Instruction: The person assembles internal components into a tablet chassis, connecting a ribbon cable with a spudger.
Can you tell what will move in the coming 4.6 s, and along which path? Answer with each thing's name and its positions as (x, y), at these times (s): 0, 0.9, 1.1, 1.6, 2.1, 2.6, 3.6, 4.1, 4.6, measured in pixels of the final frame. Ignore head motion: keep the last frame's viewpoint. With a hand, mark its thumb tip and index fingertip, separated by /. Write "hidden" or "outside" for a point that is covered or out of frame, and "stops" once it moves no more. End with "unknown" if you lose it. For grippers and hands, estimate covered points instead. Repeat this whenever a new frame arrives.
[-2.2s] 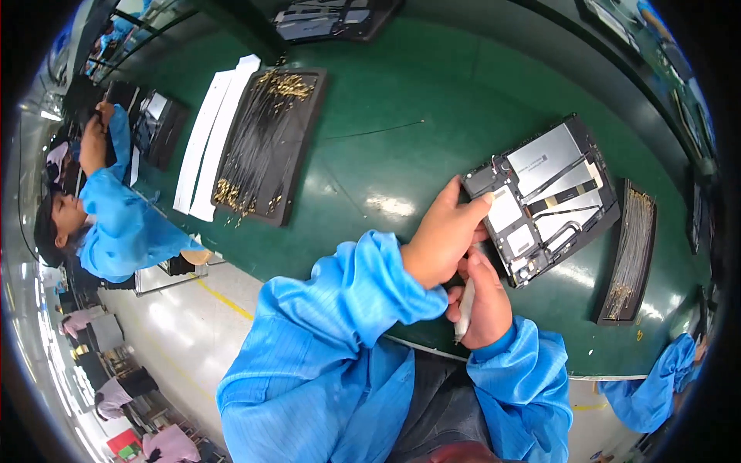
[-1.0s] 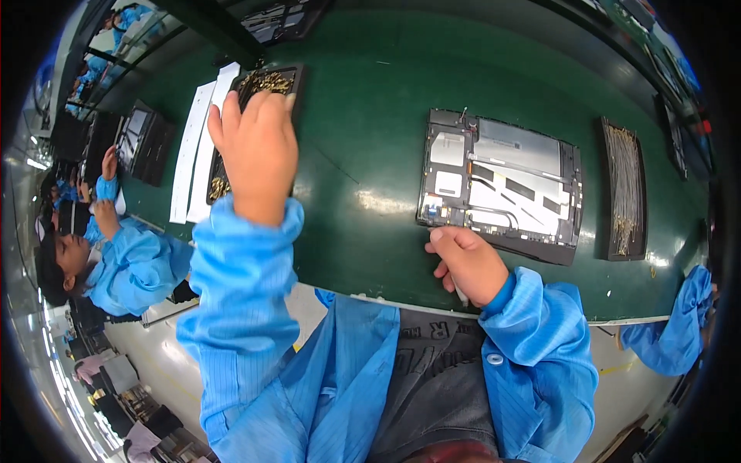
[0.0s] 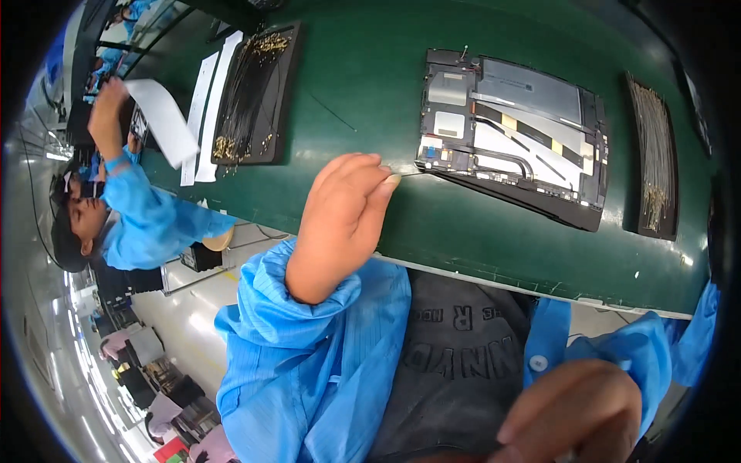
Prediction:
white spudger tool: hidden hidden (525, 244) (524, 241) (527, 265) (524, 257) (506, 158) (501, 146) (503, 149)
thin black cable: (415, 174) (428, 179) (437, 174) (443, 182) (438, 201) (405, 205) (392, 186) (418, 173) (461, 200)
left hand: (371, 188)/(371, 172) (355, 197)/(354, 180) (358, 196)/(356, 178) (374, 203)/(378, 182) (375, 204)/(383, 183) (460, 228)/(471, 210) (450, 190)/(458, 171) (390, 174)/(407, 186) (446, 210)/(449, 218)
right hand: outside (515, 188)/(505, 168) (504, 177)/(487, 182) (510, 182)/(486, 194) (498, 210)/(485, 233) (497, 204)/(487, 216) (516, 151)/(516, 130) (540, 97)/(512, 103) (538, 94)/(510, 95)

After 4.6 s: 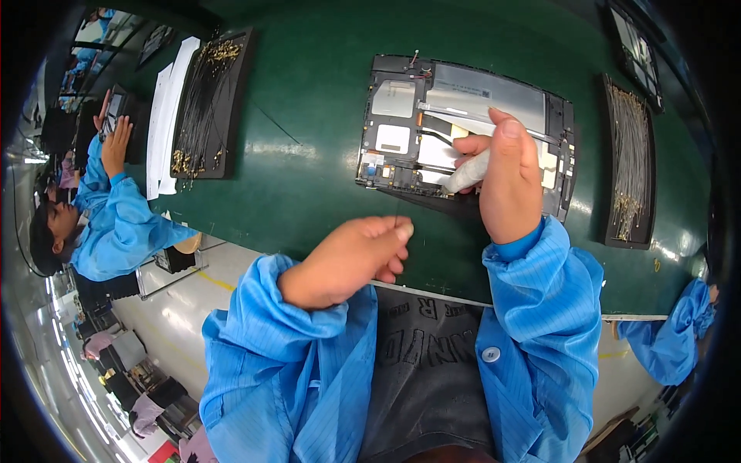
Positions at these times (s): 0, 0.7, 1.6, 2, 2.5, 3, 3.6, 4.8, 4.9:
open tablet chassis: (465, 133) (465, 133) (465, 133) (465, 133) (465, 133) (465, 133) (465, 133) (444, 151) (404, 118)
white spudger tool: (468, 174) hidden hidden hidden (547, 267) (549, 214) (536, 213) (557, 155) (559, 150)
thin gray cable with gold ends: hidden hidden hidden hidden (423, 208) (431, 191) (437, 191) hidden hidden
left hand: (406, 229)/(411, 235) (365, 189)/(383, 210) (378, 192)/(388, 210) (492, 284)/(508, 247) (480, 233)/(489, 221) (482, 213)/(490, 203) (487, 215)/(494, 202) (367, 81)/(373, 108) (303, 41)/(326, 61)
right hand: (510, 121)/(483, 115) (454, 133)/(447, 134) (617, 214)/(618, 218) (594, 266)/(590, 254) (556, 225)/(544, 219) (579, 212)/(576, 189) (550, 209)/(549, 195) (575, 167)/(576, 157) (582, 128)/(581, 117)

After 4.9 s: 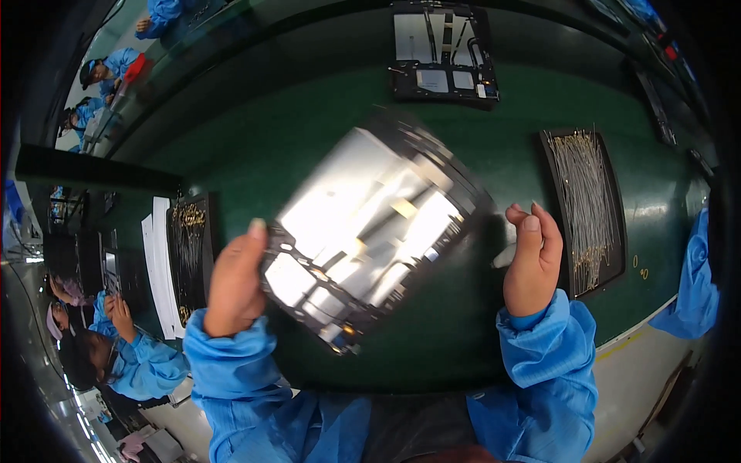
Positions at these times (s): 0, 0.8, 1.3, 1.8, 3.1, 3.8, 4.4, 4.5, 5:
open tablet chassis: (370, 229) (225, 107) (225, 107) (225, 107) hidden hidden hidden hidden hidden
open tablet chassis: (442, 52) (442, 52) (382, 138) (437, 287) stops
white spudger tool: (505, 255) (466, 120) (419, 279) hidden (448, 392) (467, 370) (444, 353) (443, 353) (445, 338)
thin black cable: (259, 285) (259, 285) (259, 285) (259, 285) (327, 383) (335, 358) stops
left hand: (255, 226)/(281, 234) (274, 146)/(287, 163) (343, 206)/(367, 212) (325, 294)/(310, 273) (410, 406)/(421, 389) (406, 356)/(409, 348) (406, 353)/(409, 343) (406, 354)/(408, 344) (397, 361)/(401, 346)
right hand: (525, 226)/(525, 207) (477, 75)/(463, 89) (407, 214)/(402, 238) (385, 392)/(388, 377) (428, 402)/(419, 395) (457, 340)/(460, 311) (466, 347)/(469, 319) (465, 347)/(466, 321) (409, 363)/(408, 353)

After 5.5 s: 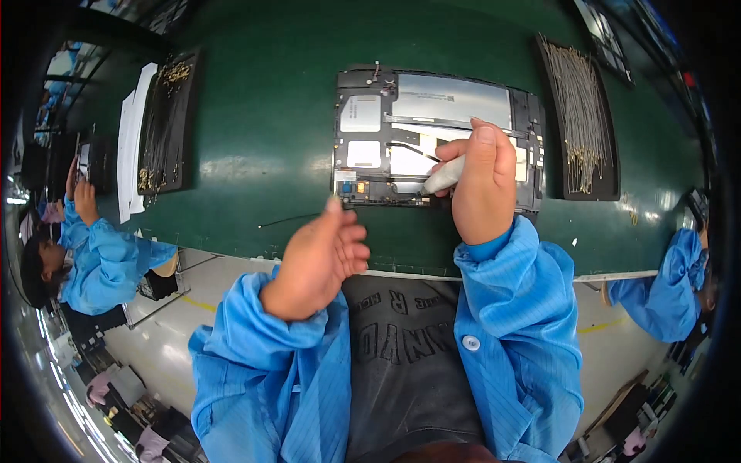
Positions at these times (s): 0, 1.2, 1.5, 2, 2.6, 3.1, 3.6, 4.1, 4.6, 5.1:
open tablet chassis: (437, 141) (437, 141) (437, 141) (437, 141) (437, 141) (437, 141) (437, 141) (437, 141) (419, 141) (362, 107)
white spudger tool: (445, 176) hidden hidden hidden hidden (519, 231) (514, 199) (518, 223) (520, 241) (494, 145)
thin gray cable with gold ends: hidden hidden hidden (583, 138) (464, 263) (408, 181) (407, 180) hidden hidden hidden
left hand: (346, 211)/(363, 228) (331, 185)/(361, 206) (323, 176)/(359, 201) (336, 184)/(364, 203) (437, 289)/(474, 259) (446, 202)/(457, 190) (443, 202)/(452, 192) (442, 205)/(452, 189) (351, 68)/(320, 55) (254, 73)/(270, 68)
right hand: (485, 129)/(467, 119) (477, 116)/(471, 116) (572, 172)/(580, 166) (594, 164)/(589, 168) (516, 285)/(511, 285) (553, 189)/(540, 176) (542, 198)/(545, 176) (475, 187)/(483, 182) (555, 214)/(551, 199) (529, 110)/(524, 104)

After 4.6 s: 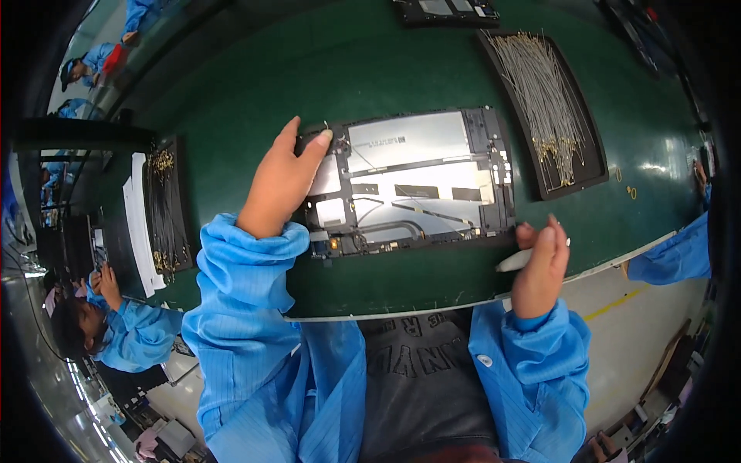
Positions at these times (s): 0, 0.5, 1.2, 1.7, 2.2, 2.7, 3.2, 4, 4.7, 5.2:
open tablet chassis: (405, 182) (341, 169) (182, 79) (182, 79) (182, 79) (182, 79) (182, 79) (182, 79) (182, 79) hidden
open tablet chassis: (449, 10) (449, 10) (420, 4) (360, 40) (398, 204) (400, 185) stops
white spudger tool: (515, 260) (470, 178) (432, 44) (353, 114) hidden hidden hidden (431, 294) (422, 292) (399, 250)
left hand: (322, 135)/(293, 124) (236, 166)/(250, 152) (216, 89)/(229, 99) (278, 90)/(312, 105) (277, 168)/(271, 162) (194, 256)/(184, 245) (211, 234)/(205, 225) (380, 273)/(379, 233) (355, 268)/(355, 256) (355, 261)/(357, 247)
right hand: (544, 228)/(540, 211) (497, 133)/(494, 124) (442, 5)/(434, 19) (358, 52)/(344, 80) (330, 318)/(332, 307) (350, 298)/(353, 291) (350, 293)/(353, 287) (402, 242)/(391, 240) (395, 250)/(396, 227) (424, 232)/(426, 197)

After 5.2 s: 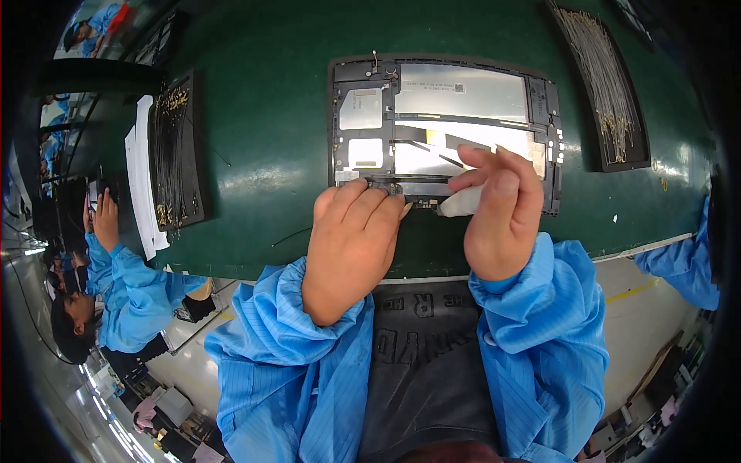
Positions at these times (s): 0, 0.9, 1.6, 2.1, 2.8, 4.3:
white spudger tool: (461, 203) (445, 199) (443, 201) (447, 199) hidden hidden
thin black cable: (308, 229) (310, 229) (307, 230) (306, 227) (304, 229) (405, 137)
left hand: (393, 216)/(399, 199) (395, 217)/(401, 200) (389, 221)/(400, 203) (392, 220)/(400, 202) (387, 231)/(390, 207) (353, 214)/(373, 218)
right hand: (494, 182)/(493, 144) (465, 192)/(464, 165) (458, 200)/(455, 171) (461, 193)/(465, 170) (390, 220)/(395, 203) (457, 116)/(451, 114)

